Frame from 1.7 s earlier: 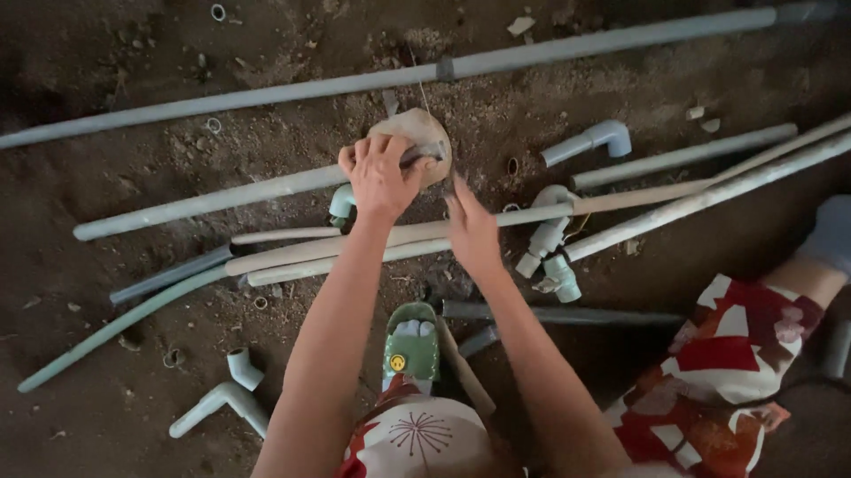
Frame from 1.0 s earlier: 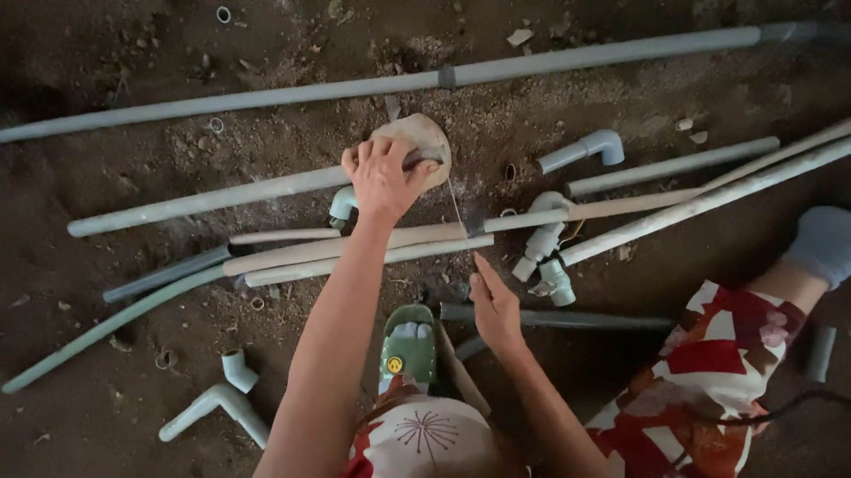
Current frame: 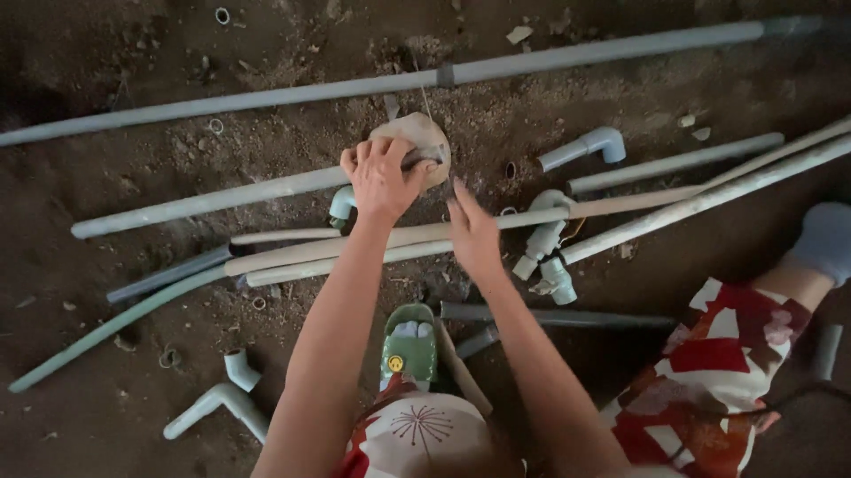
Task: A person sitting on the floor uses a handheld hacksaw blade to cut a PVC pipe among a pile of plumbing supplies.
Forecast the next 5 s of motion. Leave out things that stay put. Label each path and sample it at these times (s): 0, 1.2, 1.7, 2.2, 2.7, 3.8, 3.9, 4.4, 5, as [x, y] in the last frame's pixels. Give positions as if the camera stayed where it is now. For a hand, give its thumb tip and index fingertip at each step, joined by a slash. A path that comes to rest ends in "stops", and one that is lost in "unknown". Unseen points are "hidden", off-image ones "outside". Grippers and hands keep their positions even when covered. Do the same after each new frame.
thin hacksaw blade with dark handle: [440, 153] [450, 188] [440, 140] [450, 173] [464, 215] [445, 156] [445, 156] [460, 218] [450, 181]
right hand: [451, 207]/[456, 184] [462, 247]/[464, 223] [453, 194]/[457, 172] [462, 223]/[465, 202] [480, 266]/[482, 242] [452, 212]/[458, 189] [452, 211]/[461, 188] [475, 279]/[478, 254] [459, 234]/[464, 210]

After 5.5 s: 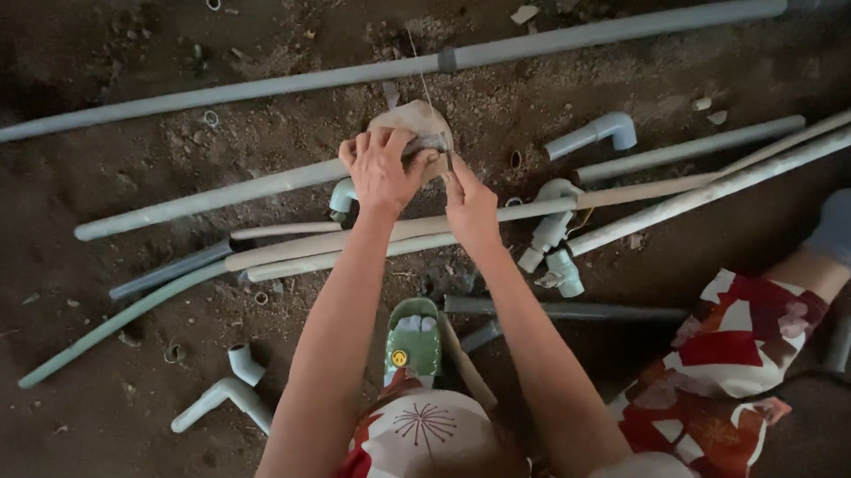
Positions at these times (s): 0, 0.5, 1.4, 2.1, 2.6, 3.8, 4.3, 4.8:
thin hacksaw blade with dark handle: [437, 126] [455, 184] [437, 131] [436, 130] [448, 166] [464, 204] [461, 191] [439, 126]
right hand: [453, 181]/[457, 157] [469, 239]/[471, 214] [450, 186]/[455, 164] [448, 187]/[455, 165] [465, 214]/[467, 186] [476, 256]/[482, 226] [471, 243]/[474, 212] [452, 190]/[460, 168]

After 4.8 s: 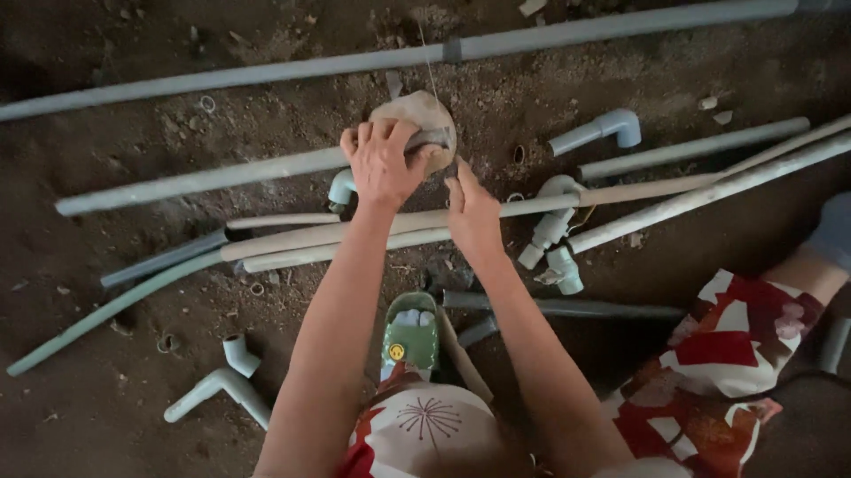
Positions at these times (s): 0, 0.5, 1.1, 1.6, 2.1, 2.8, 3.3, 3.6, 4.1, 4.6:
long light grey PVC pipe with a dark end: [254, 173] [255, 169] [252, 166] [254, 168] [250, 179] [295, 213] [280, 257] [282, 268] [269, 251] [260, 232]
thin hacksaw blade with dark handle: [441, 117] [454, 149] [462, 176] [469, 200] [452, 170] [489, 248] [424, 313] [423, 328] [467, 307] [536, 350]
left hand: [429, 148]/[412, 134] [429, 148]/[415, 137] [434, 145]/[414, 131] [436, 144]/[417, 131] [429, 145]/[411, 135] [437, 187]/[449, 150] [361, 205]/[337, 168] [365, 226]/[351, 192] [430, 210]/[424, 181] [475, 226]/[469, 201]
right hand: [453, 183]/[462, 161] [467, 200]/[472, 175] [475, 226]/[479, 200] [483, 261]/[486, 231] [466, 229]/[472, 200] [506, 344]/[512, 311] [464, 400]/[456, 355] [454, 409]/[445, 367] [485, 393]/[493, 353] [532, 441]/[543, 395]

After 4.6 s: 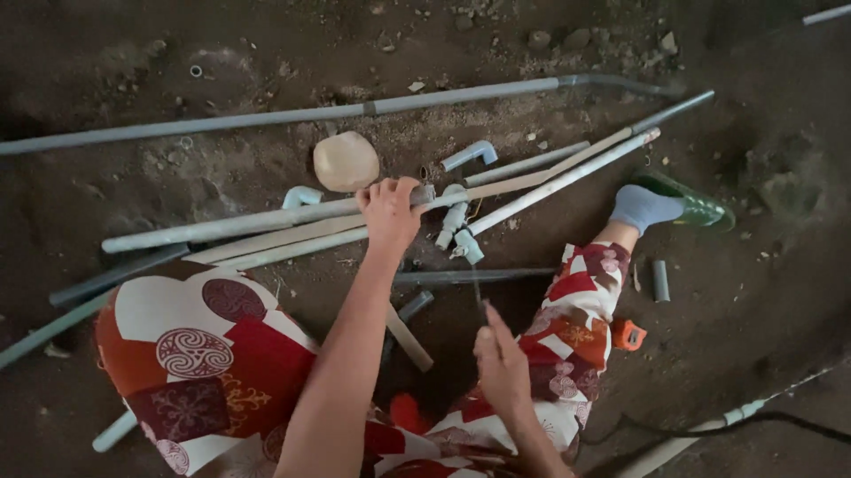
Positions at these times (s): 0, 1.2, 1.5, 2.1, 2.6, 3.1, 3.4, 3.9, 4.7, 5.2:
long light grey PVC pipe with a dark end: [269, 220] [290, 213] [291, 212] [289, 215] [288, 207] [292, 226] [295, 200] [278, 224] [270, 224] [269, 225]
thin hacksaw blade with dark handle: [473, 270] [455, 196] [451, 175] [448, 163] [450, 166] [451, 169] [457, 148] [432, 191] stops
left hand: [419, 208]/[414, 185] [444, 200]/[438, 180] [442, 199]/[435, 182] [451, 209]/[439, 188] [437, 184]/[432, 168] [439, 211]/[443, 197] [445, 206]/[447, 184] [420, 205]/[418, 190] [412, 197]/[413, 177] [409, 195]/[411, 171]
right hand: [486, 335]/[486, 307] [477, 270]/[482, 249] [465, 254]/[472, 232] [462, 244]/[468, 222] [467, 250]/[473, 225] [467, 245]/[472, 225] [470, 244]/[478, 218] [446, 261]/[450, 236] [450, 265]/[450, 238] [456, 274]/[456, 246]

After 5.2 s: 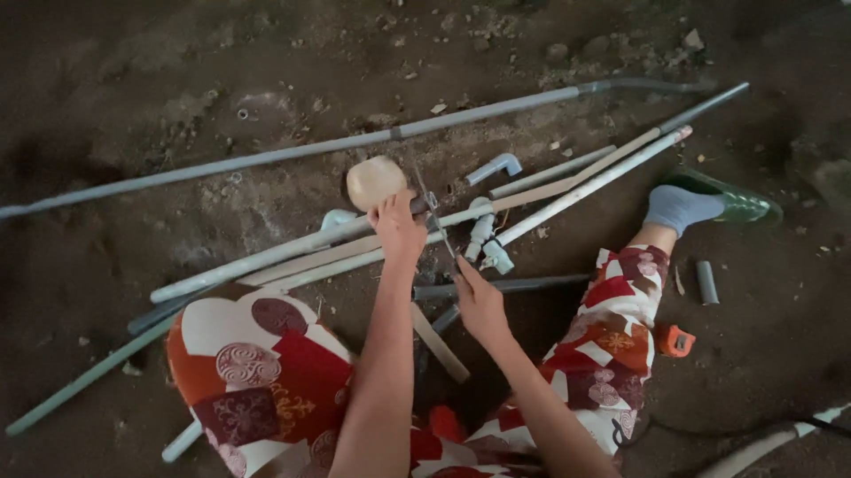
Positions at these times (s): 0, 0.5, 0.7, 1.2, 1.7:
thin hacksaw blade with dark handle: [433, 211] [433, 214] [421, 185] stops
right hand: [461, 283]/[460, 259] [458, 280]/[458, 257] [447, 249]/[447, 228] [448, 245]/[447, 223] [445, 241]/[445, 221]

